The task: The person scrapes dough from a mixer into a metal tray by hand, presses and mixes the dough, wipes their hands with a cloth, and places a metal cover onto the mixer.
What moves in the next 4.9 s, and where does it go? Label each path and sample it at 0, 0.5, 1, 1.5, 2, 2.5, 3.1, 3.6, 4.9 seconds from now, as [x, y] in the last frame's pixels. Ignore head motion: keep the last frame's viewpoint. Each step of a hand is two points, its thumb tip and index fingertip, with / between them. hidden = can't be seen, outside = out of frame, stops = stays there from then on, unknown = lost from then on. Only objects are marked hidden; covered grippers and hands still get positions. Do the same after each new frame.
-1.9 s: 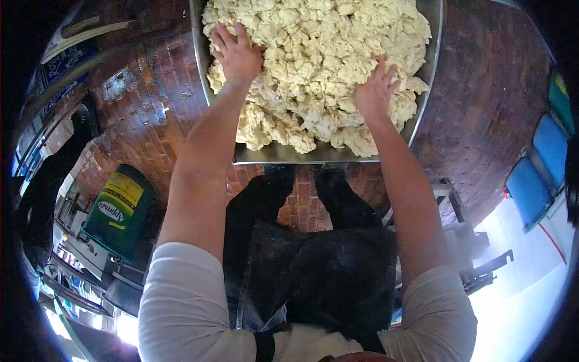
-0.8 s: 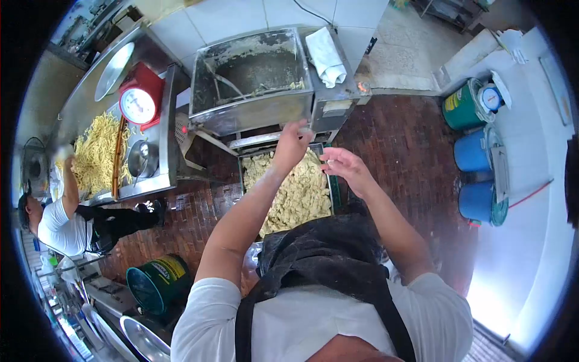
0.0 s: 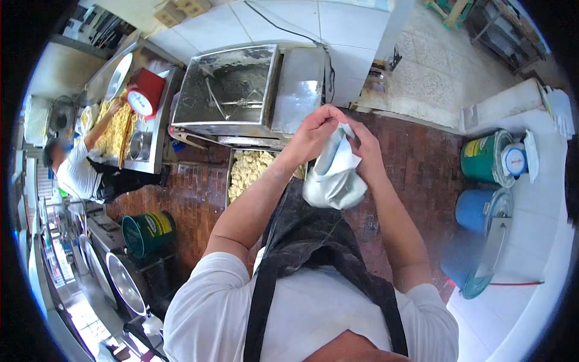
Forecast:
white cloth: [334, 174] [356, 160] [398, 164] [420, 194] [388, 193] [358, 178] [315, 176] [299, 90] [310, 97]
left hand: [335, 117]/[340, 115] [342, 133]/[344, 132] [400, 137]/[399, 143] [431, 157]/[428, 172] [404, 155]/[404, 169] [356, 167]/[355, 181] [309, 162]/[308, 158] [308, 69]/[297, 47] [521, 241]/[520, 238]
right hand: [348, 137]/[350, 117] [368, 129]/[369, 128] [423, 152]/[424, 144] [442, 172]/[441, 165] [410, 173]/[408, 166] [379, 129]/[377, 134] [254, 153]/[239, 132] [323, 67]/[332, 53] [512, 253]/[513, 250]

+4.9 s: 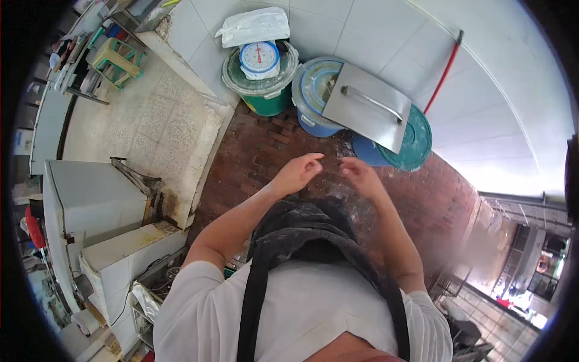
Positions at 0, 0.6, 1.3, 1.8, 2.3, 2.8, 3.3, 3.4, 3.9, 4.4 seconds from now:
steel mixer cover with handle: [368, 106] [363, 106] [337, 102] [188, 270] [169, 340] [159, 340] [160, 336] stops
left hand: [318, 164]/[319, 153] [340, 103]/[337, 102] [280, 157]/[276, 153] [217, 334]/[216, 329] [286, 323]/[290, 320] [258, 327]/[263, 323] [251, 330]/[257, 327] [250, 331]/[256, 328] [254, 344]/[258, 343] outside
right hand: [343, 170]/[342, 160] [367, 104]/[369, 97] [341, 107]/[348, 103] [187, 284]/[181, 276] [161, 352]/[156, 345] [153, 353]/[149, 347] [153, 348]/[150, 343] [154, 348]/[150, 343] [148, 353]/[142, 355] [123, 329]/[117, 329]

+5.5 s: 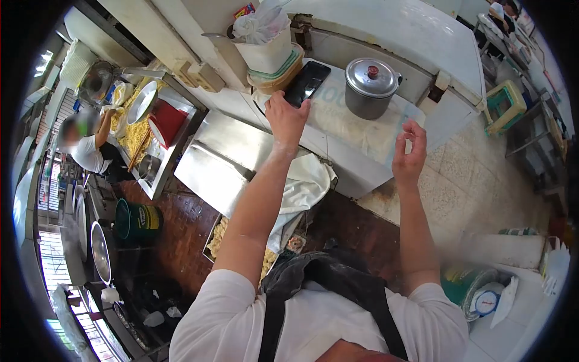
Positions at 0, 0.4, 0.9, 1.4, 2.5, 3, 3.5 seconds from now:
black smartphone: [307, 83] [309, 82] [301, 75] [260, 19] [246, 17] stops
left hand: [307, 100]/[282, 89] [311, 99]/[285, 85] [284, 78]/[279, 56] [238, 8]/outside [270, 37]/[266, 38] [273, 42]/[268, 33] [291, 77]/[284, 69]
right hand: [402, 132]/[409, 118] [399, 137]/[405, 122] [397, 139]/[401, 126] [395, 139]/[398, 127] stops

